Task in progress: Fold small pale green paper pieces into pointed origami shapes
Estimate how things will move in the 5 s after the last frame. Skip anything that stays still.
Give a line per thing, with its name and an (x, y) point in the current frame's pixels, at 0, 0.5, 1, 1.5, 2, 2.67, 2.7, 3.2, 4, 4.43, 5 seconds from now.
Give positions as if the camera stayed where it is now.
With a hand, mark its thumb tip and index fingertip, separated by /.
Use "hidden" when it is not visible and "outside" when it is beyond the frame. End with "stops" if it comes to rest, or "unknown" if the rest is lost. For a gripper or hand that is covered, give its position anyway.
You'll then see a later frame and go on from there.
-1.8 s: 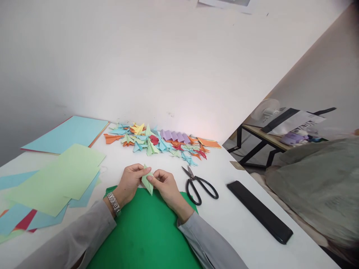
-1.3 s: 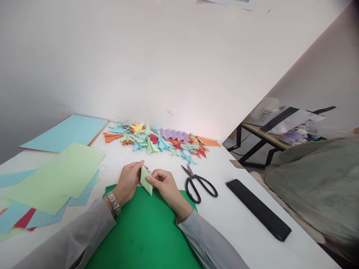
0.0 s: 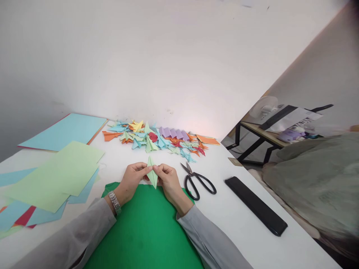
pale green origami piece: (152, 173) (147, 179) (147, 174) (148, 171) (147, 171) (149, 168) (149, 168) (148, 168) (148, 167) (147, 167) (149, 170)
left hand: (155, 167)/(153, 172) (150, 162)/(148, 172) (147, 158)/(148, 167) (152, 165)/(151, 165) (151, 164)/(147, 168) (152, 165)/(151, 164) (152, 165)/(152, 163) (154, 168)/(151, 166) (153, 167)/(153, 165) (152, 168)/(152, 165) (154, 168)/(154, 168)
right hand: (154, 165)/(158, 176) (149, 171)/(150, 180) (151, 171)/(152, 176) (154, 169)/(150, 165) (155, 171)/(146, 169) (157, 174)/(149, 168) (157, 174)/(149, 167) (153, 169)/(151, 168) (156, 173)/(148, 170) (152, 172)/(150, 172) (155, 166)/(158, 169)

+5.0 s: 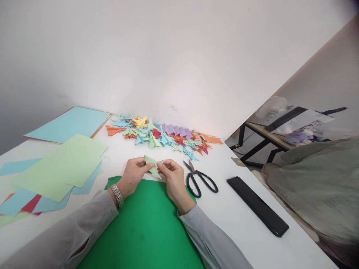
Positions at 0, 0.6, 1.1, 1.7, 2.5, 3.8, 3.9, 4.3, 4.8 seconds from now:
right hand: (158, 162)/(161, 165) (158, 161)/(160, 165) (157, 162)/(160, 166) (157, 162)/(159, 162) (155, 163)/(156, 167) (155, 163)/(157, 169) stops

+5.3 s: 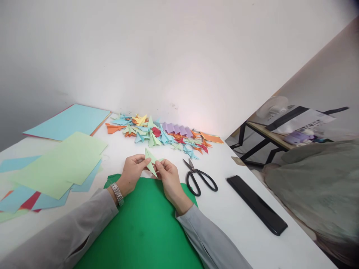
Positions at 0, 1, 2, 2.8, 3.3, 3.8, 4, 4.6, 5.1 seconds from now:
pale green origami piece: (151, 161) (150, 163) (152, 165) (154, 164) (156, 165) (158, 163) (158, 165) (161, 166) (157, 169)
left hand: (154, 160)/(151, 162) (159, 166)/(155, 163) unknown
right hand: (155, 160)/(157, 169) (154, 163)/(160, 171) (157, 160)/(159, 175) (159, 158)/(157, 172) (153, 162)/(154, 168) (160, 158)/(164, 166) (158, 160)/(162, 166) (157, 163)/(157, 164) (155, 164)/(156, 166)

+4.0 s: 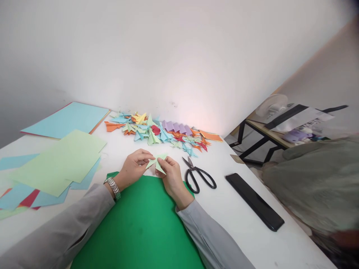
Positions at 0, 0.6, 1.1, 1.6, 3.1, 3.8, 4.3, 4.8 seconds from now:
left hand: (152, 162)/(157, 160) (157, 166)/(158, 163) (154, 157)/(154, 162) (153, 158)/(152, 160) (155, 160)/(150, 167) stops
right hand: (157, 158)/(161, 164) (156, 160)/(156, 162) (154, 161)/(155, 164) (151, 164)/(153, 166) stops

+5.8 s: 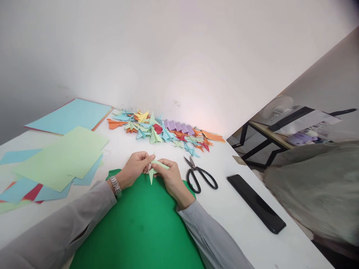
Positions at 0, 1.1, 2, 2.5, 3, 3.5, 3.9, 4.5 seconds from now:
pale green origami piece: (154, 167) (154, 168) (158, 154) stops
left hand: (157, 155)/(148, 165) (158, 155)/(149, 166) (158, 157)/(150, 160) (160, 159)/(156, 166) (160, 160)/(157, 169) (164, 165)/(159, 174) (163, 166)/(158, 173) (159, 159)/(154, 167)
right hand: (151, 164)/(151, 167) (151, 165)/(152, 169) (157, 158)/(158, 162) (158, 157)/(159, 165) (158, 156)/(159, 170) (158, 158)/(162, 173) (157, 158)/(160, 176) (164, 153)/(166, 172)

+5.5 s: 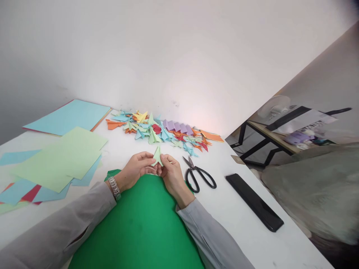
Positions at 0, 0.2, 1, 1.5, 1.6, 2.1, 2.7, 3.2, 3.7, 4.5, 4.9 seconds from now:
pale green origami piece: (158, 156) (149, 165) (154, 159) (154, 161) (152, 160) (150, 157) (153, 160) stops
left hand: (158, 159)/(155, 160) (156, 156)/(150, 158) (161, 170)/(163, 158) (158, 170)/(161, 162) (156, 168)/(159, 161) (154, 156)/(151, 155) (152, 162)/(154, 155) (152, 162)/(154, 156) (152, 163)/(154, 156) (153, 159)/(155, 156) (153, 159)/(154, 156)
right hand: (160, 154)/(160, 163) (153, 159)/(155, 168) (160, 155)/(160, 164) (162, 154)/(158, 164) (161, 154)/(156, 163) (153, 167)/(147, 162) (158, 158)/(157, 154) (156, 159)/(156, 155) stops

